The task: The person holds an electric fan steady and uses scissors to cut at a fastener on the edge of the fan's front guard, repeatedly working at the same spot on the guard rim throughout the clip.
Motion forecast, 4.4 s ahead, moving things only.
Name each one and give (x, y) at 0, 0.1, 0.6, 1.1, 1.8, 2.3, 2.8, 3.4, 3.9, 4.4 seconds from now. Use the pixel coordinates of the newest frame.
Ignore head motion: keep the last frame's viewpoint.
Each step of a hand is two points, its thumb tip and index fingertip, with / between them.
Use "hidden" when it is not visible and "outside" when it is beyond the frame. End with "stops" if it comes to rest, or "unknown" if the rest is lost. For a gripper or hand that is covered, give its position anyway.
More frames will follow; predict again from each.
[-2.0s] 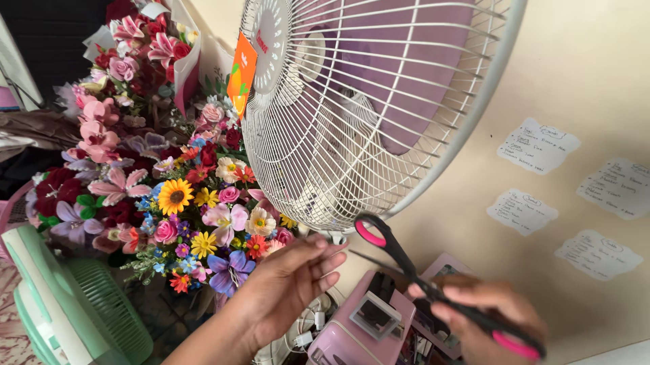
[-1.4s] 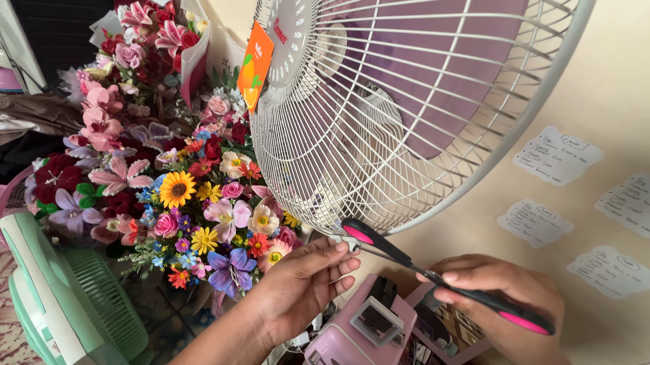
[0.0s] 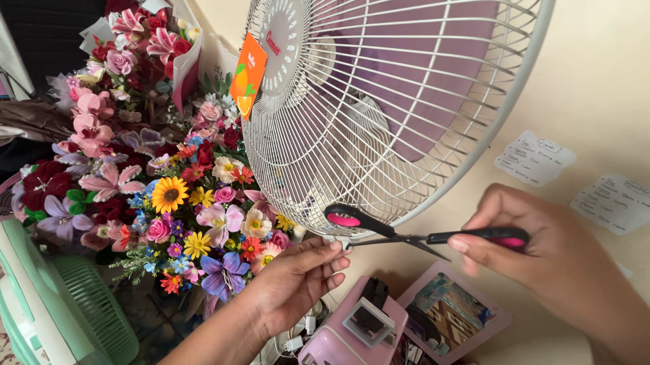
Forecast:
black and pink scissors: (411, 239) (409, 238) (393, 252) (381, 272) (400, 264) (388, 270) (389, 260) (373, 277) (353, 283) (388, 269)
white and purple electric fan: (371, 91) (369, 92) (355, 94) (351, 89) (345, 90) (350, 89) (351, 88) (344, 87) (338, 87) (338, 86)
left hand: (332, 244)/(336, 247) (331, 243)/(334, 246) (324, 237)/(327, 242) (323, 238)/(327, 240) (321, 236)/(323, 239) (323, 236)/(327, 241) (325, 237)/(328, 240) (320, 232)/(318, 237) (316, 228)/(318, 232) (313, 226)/(317, 230)
right hand: (463, 243)/(476, 233) (461, 245)/(473, 238) (454, 258)/(464, 262) (418, 284)/(453, 280) (432, 279)/(450, 263) (413, 279)/(417, 271) (430, 285)/(416, 271) (433, 345)/(440, 313) (380, 354)/(386, 336) (464, 325)/(452, 304)

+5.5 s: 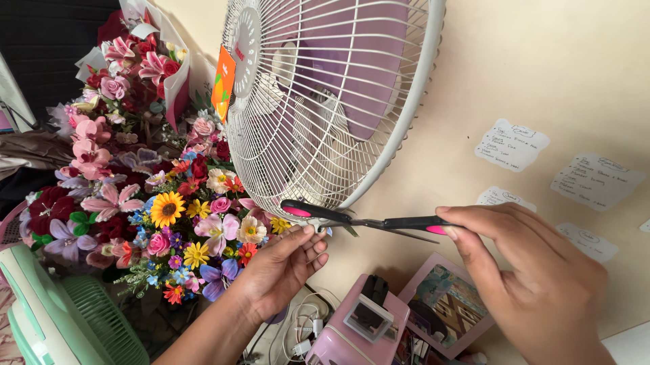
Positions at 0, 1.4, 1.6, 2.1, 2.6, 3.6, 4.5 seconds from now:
black and pink scissors: (374, 224) (358, 242) (361, 248) (371, 238) (359, 230) (350, 279) (364, 277)
right hand: (457, 225)/(453, 209) (422, 275)/(426, 246) (428, 276)/(434, 257) (433, 256)/(424, 229) (415, 282)/(408, 240) (375, 356)/(389, 352) (400, 336)/(414, 320)

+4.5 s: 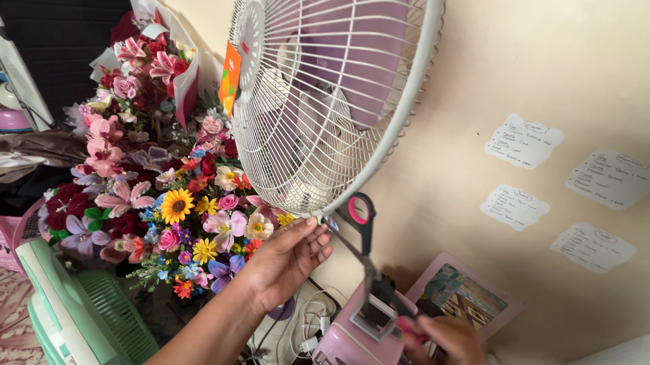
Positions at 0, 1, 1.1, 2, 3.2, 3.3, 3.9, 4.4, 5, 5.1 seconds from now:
black and pink scissors: (371, 273) (362, 221) (364, 231) (370, 224) (376, 271) (381, 266) (414, 252) (397, 230) (366, 221) (366, 219)
right hand: (407, 332)/(421, 315) (446, 226)/(436, 203) (442, 256)/(432, 229) (435, 254)/(427, 223) (419, 343)/(434, 329) (434, 329)/(452, 309) (519, 279)/(525, 265) (479, 250)/(485, 241) (452, 236)/(441, 215) (455, 234)/(438, 211)

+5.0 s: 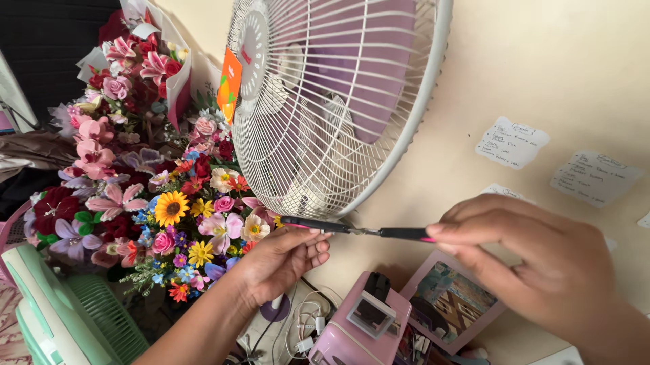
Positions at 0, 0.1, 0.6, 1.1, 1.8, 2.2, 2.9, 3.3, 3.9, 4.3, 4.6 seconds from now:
black and pink scissors: (364, 231) (363, 229) (366, 227) (369, 236) (363, 228) (370, 219) (371, 237) (366, 237) (356, 252) (357, 255) (365, 266)
white and purple electric fan: (330, 91) (331, 90) (329, 89) (330, 90) (330, 93) (330, 94) (331, 94) (328, 96) (322, 101) (314, 96) (312, 94)
left hand: (313, 230)/(322, 233) (313, 229)/(324, 234) (300, 221)/(311, 229) (300, 225)/(309, 231) (301, 227)/(310, 232) (304, 225)/(311, 231) (304, 226)/(310, 232) (302, 229)/(311, 232) (298, 223)/(310, 231) (291, 219)/(302, 229) (289, 217)/(295, 227)
right hand: (448, 246)/(438, 227) (451, 244)/(435, 222) (444, 223)/(445, 214) (443, 256)/(451, 249) (447, 245)/(444, 220) (452, 215)/(452, 191) (435, 272)/(431, 237) (438, 272)/(434, 241) (430, 290)/(439, 273) (426, 294)/(449, 269) (429, 315)/(445, 286)

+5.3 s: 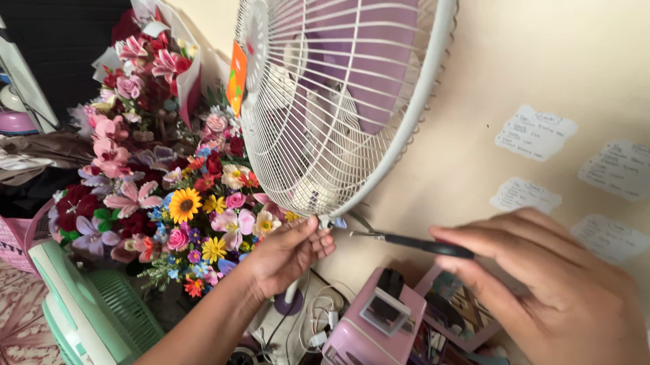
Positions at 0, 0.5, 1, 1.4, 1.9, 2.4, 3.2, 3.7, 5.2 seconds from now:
black and pink scissors: (384, 237) (379, 233) (375, 231) (381, 235) (384, 259) (420, 263) (396, 245) (394, 245) (394, 239)
right hand: (438, 260)/(438, 226) (426, 256)/(414, 233) (438, 254)/(409, 239) (441, 266)/(430, 247) (440, 320)/(437, 308) (526, 296)/(526, 280) (481, 263)/(480, 256) (472, 262)/(474, 253) (473, 279)/(455, 243)

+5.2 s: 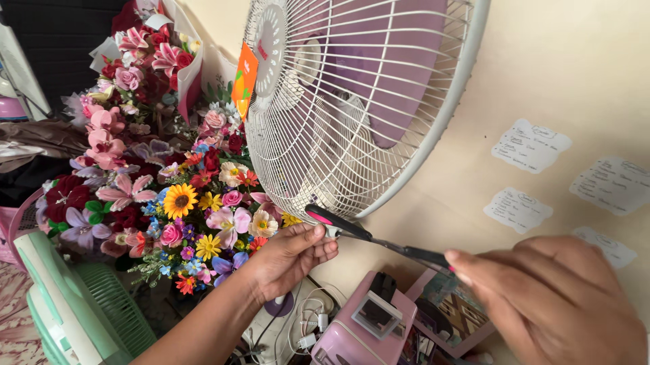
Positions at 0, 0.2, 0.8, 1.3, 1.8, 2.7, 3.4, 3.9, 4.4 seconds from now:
black and pink scissors: (395, 247) (385, 244) (377, 241) (387, 252) (376, 246) (469, 291) hidden hidden hidden
white and purple electric fan: (350, 89) (349, 88) (347, 89) (345, 89) (346, 88) (325, 100) (355, 101) (361, 95) (359, 96)
left hand: (316, 228)/(323, 233) (318, 226)/(323, 230) (316, 226)/(322, 229) (315, 225)/(321, 230) (315, 225)/(322, 228) (302, 226)/(306, 233) (312, 237)/(319, 238) (331, 238)/(334, 237) (290, 241)/(293, 233)
right hand: (471, 290)/(456, 254) (447, 274)/(445, 245) (447, 275)/(440, 249) (453, 276)/(479, 237) (445, 297)/(425, 272) (524, 354)/(516, 341) outside unknown

